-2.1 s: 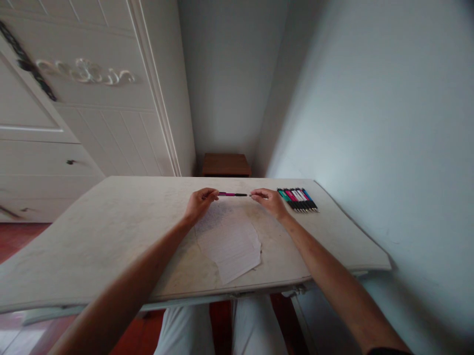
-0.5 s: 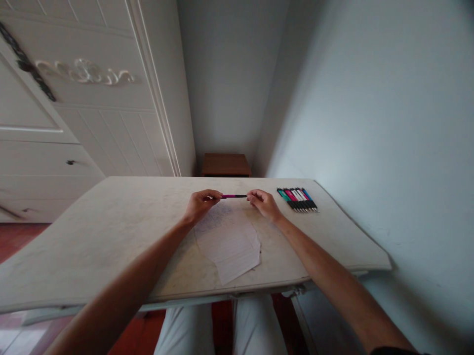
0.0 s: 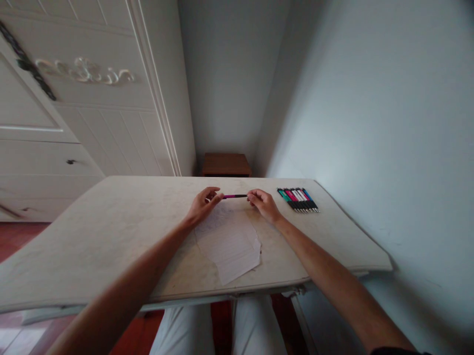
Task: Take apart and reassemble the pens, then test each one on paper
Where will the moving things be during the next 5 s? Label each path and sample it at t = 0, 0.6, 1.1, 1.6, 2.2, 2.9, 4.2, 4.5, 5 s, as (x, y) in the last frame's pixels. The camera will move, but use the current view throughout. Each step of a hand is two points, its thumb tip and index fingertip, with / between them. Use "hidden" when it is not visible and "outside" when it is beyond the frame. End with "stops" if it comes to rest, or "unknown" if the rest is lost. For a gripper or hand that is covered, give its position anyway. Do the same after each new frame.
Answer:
left hand: (222, 195)/(221, 194) (222, 195)/(221, 192) (225, 201)/(223, 194) (224, 197)/(222, 202) (221, 195)/(220, 205) (225, 199)/(223, 196) stops
right hand: (248, 195)/(248, 198) (249, 194)/(248, 199) (249, 194)/(249, 199) (250, 193)/(249, 198) (250, 192)/(250, 198) (252, 190)/(253, 201) (253, 190)/(255, 204) (255, 188)/(253, 201) (261, 186)/(260, 188)

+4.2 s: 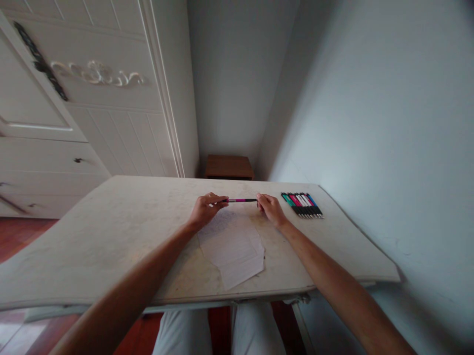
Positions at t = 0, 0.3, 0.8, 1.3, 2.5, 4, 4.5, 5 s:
pink pen with black grip: (238, 200) (237, 198) (232, 198) (233, 202) (205, 210) stops
left hand: (228, 203)/(229, 199) (227, 200)/(227, 197) (227, 200)/(227, 199) (222, 191)/(223, 195) (201, 192)/(204, 187) (199, 192)/(198, 190) (199, 192)/(200, 190) (200, 191)/(204, 186)
right hand: (258, 194)/(260, 208) (259, 192)/(257, 205) (266, 190)/(265, 192) (248, 208)/(244, 210) (251, 202)/(248, 210) (249, 204)/(248, 213) stops

